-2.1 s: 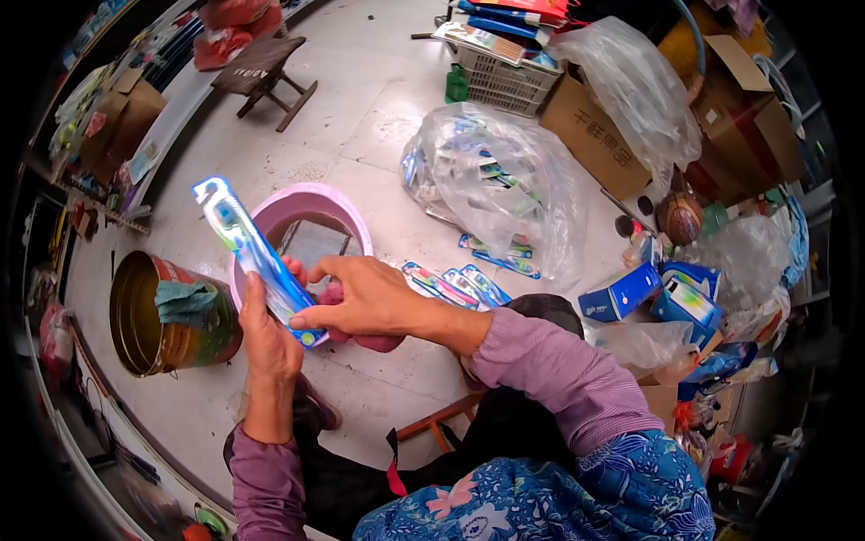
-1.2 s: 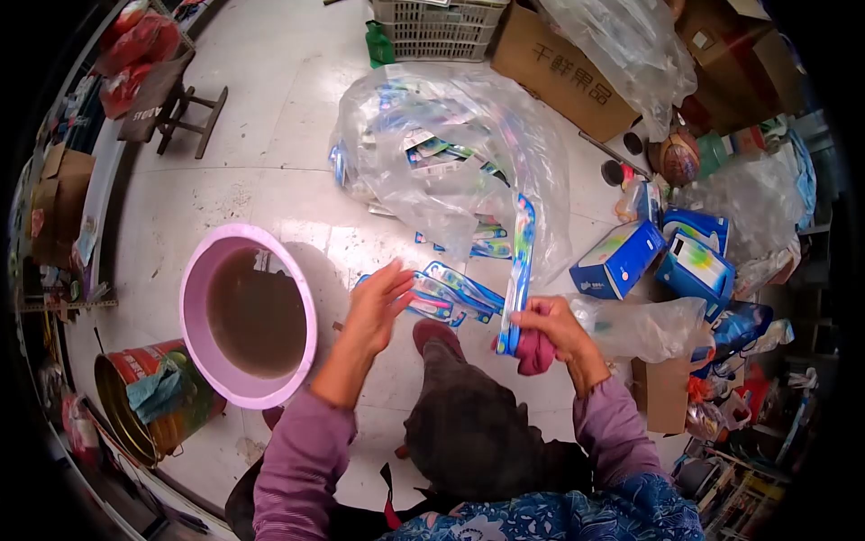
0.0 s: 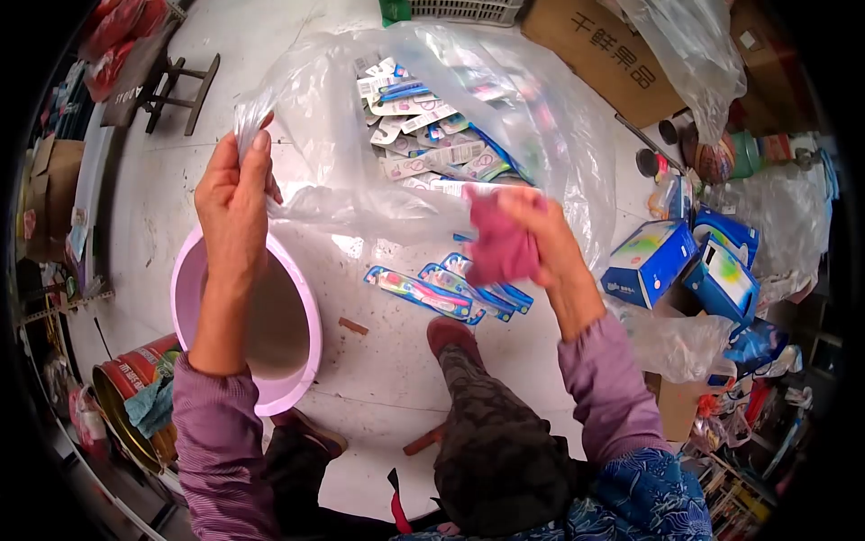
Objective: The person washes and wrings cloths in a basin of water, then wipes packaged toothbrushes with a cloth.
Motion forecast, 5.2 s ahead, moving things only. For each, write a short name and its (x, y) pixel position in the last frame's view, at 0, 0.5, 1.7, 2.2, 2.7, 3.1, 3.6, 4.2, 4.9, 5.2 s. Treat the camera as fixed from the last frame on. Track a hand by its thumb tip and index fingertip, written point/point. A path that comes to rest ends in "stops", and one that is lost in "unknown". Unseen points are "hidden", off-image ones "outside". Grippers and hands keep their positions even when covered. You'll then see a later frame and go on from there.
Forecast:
pink cloth: (503, 238) (478, 294) (497, 216) (459, 299) (377, 365) (367, 390) (328, 461) outside outside outside
large clear plastic bag of toothbrushes: (432, 139) (437, 158) (426, 111) (447, 132) stops
pair of packaged green and white toothbrushes: (497, 231) (497, 231) (497, 231) (497, 231) (489, 228) (488, 240) (464, 264) (210, 425) (230, 466) (302, 495)
left hand: (263, 135)/(270, 120) (265, 190)/(277, 182) (284, 150)/(294, 146) (349, 260)/(340, 248) (381, 368)/(376, 348) (371, 393)/(365, 372) (274, 439)/(308, 424) outside/(230, 481) outside/(231, 509) outside/(280, 527)
right hand: (505, 198)/(495, 203) (463, 273)/(459, 265) (485, 179)/(489, 172) (449, 264)/(443, 264) (501, 234)/(498, 208) (510, 254)/(505, 236) (475, 296)/(480, 273) (224, 511)/(214, 481) (243, 510)/(199, 513) (269, 535)/(244, 538)

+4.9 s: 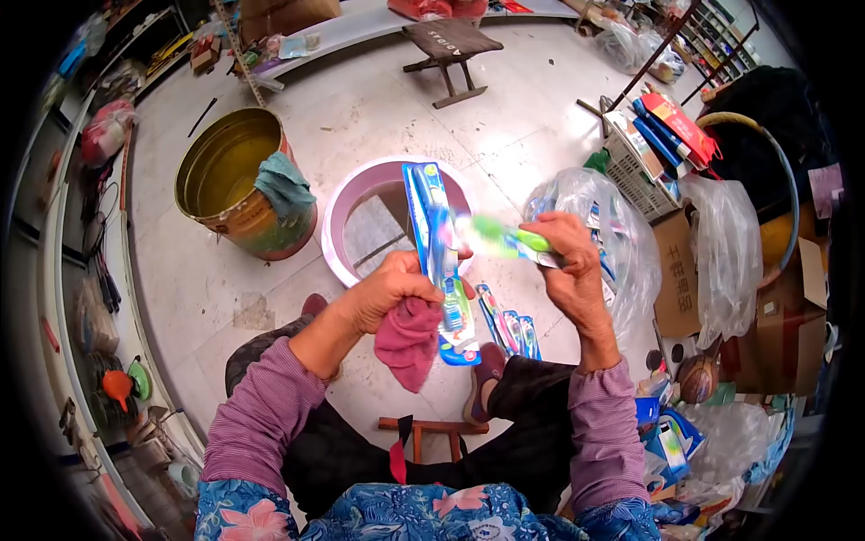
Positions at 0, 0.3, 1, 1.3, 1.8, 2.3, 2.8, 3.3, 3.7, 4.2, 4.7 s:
pink cloth: (408, 339) (401, 358) (414, 330) (421, 302) (510, 259) (467, 229) (504, 209) (480, 241) (480, 253) (449, 277) (521, 267)
pair of packaged green and white toothbrushes: (449, 257) (477, 312) (425, 260) (400, 233) (388, 230) (456, 310) (463, 304) (440, 292) (443, 285) (458, 276) (426, 254)
left hand: (438, 297)/(467, 264) (450, 318)/(480, 304) (424, 248)/(442, 241) (397, 219)/(409, 212) (407, 229)/(405, 202) (465, 340)/(476, 306) (467, 338)/(478, 311) (445, 316)/(457, 296) (442, 314)/(456, 289) (458, 324)/(467, 298) (441, 293)/(445, 263)
right hand: (541, 256)/(525, 232) (511, 287)/(501, 272) (489, 258)/(502, 220) (452, 279)/(424, 263) (516, 257)/(510, 240) (485, 233)/(487, 213) (498, 233)/(499, 216) (465, 265)/(472, 250) (470, 275)/(476, 253) (449, 311)/(445, 287) (514, 242)/(506, 247)

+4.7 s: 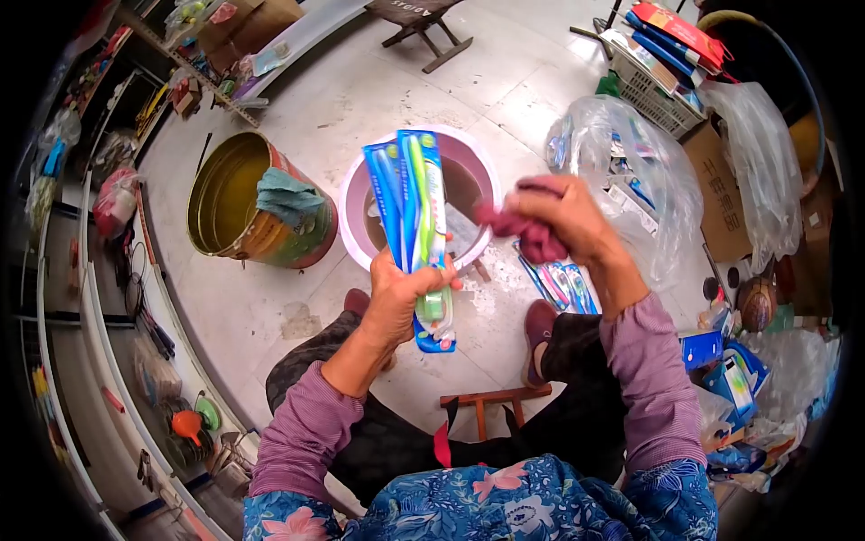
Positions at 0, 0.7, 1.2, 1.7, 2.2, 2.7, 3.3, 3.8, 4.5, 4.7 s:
pink cloth: (530, 226) (495, 313) (579, 264) (521, 214) (467, 257) (488, 194) (548, 166) (490, 244) (479, 247) (494, 237)
pair of packaged green and white toothbrushes: (419, 237) (454, 235) (484, 293) (482, 290) (468, 247) (476, 258) (503, 274) (467, 240) (443, 234) (469, 250)
left hand: (447, 275)/(448, 239) (464, 269)/(464, 247) (465, 277)/(473, 271) (478, 330)/(497, 299) (488, 309)/(486, 283) (493, 320)/(496, 289) (499, 343)/(505, 312) (488, 299)/(486, 272) (471, 290)/(469, 261) (489, 313)/(492, 282)
right hand: (514, 200)/(510, 206) (467, 310)/(460, 298) (529, 292)/(525, 282) (508, 265)/(506, 259) (468, 276)/(468, 255) (501, 205)/(498, 193) (551, 132)/(549, 131) (480, 273)/(484, 243) (468, 269)/(467, 251) (486, 242)/(488, 231)

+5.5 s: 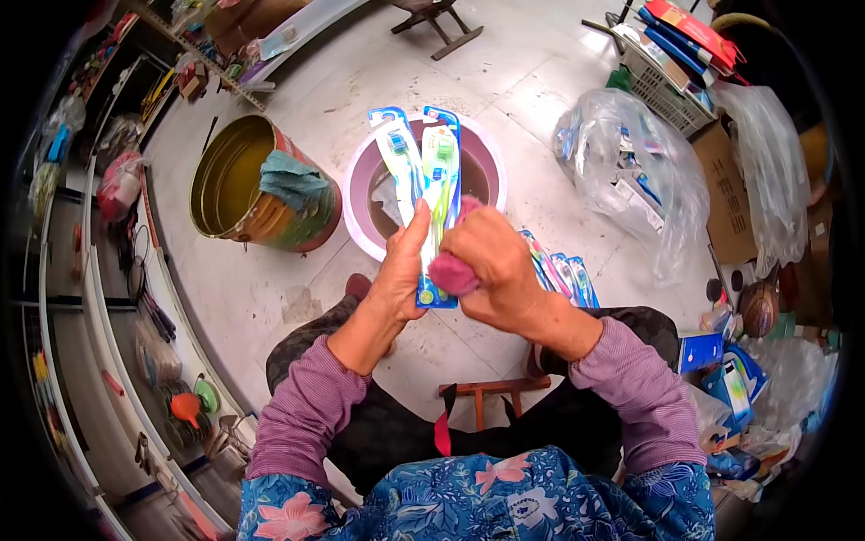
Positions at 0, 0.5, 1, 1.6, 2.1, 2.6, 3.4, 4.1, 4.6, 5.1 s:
pink cloth: (456, 264) (526, 214) (492, 255) (457, 236) (576, 150) (602, 161) (606, 226) (633, 209) (644, 234) (670, 227)
large clear plastic bag of toothbrushes: (630, 173) (630, 173) (630, 173) (630, 173) (630, 173) (630, 173) (630, 173) (630, 173) (676, 154) (675, 154)
pair of packaged green and white toothbrushes: (427, 203) (423, 200) (406, 199) (472, 241) (496, 246) (495, 240) (601, 156) (645, 189) (640, 199) (640, 199)
left hand: (420, 198)/(457, 204) (418, 194)/(453, 203) (433, 201)/(442, 206) (488, 309)/(492, 276) (501, 311)/(503, 286) (495, 287)/(496, 275) (486, 227)/(505, 239) (500, 231)/(508, 241) (503, 234)/(507, 248) (501, 238)/(506, 247)
right hand: (457, 270)/(457, 257) (543, 184)/(539, 165) (495, 244)/(495, 226) (459, 239)/(453, 223) (593, 115)/(595, 103) (610, 126)/(612, 104) (585, 170)/(563, 159) (652, 189)/(634, 191) (651, 213)/(649, 211) (671, 204)/(670, 202)

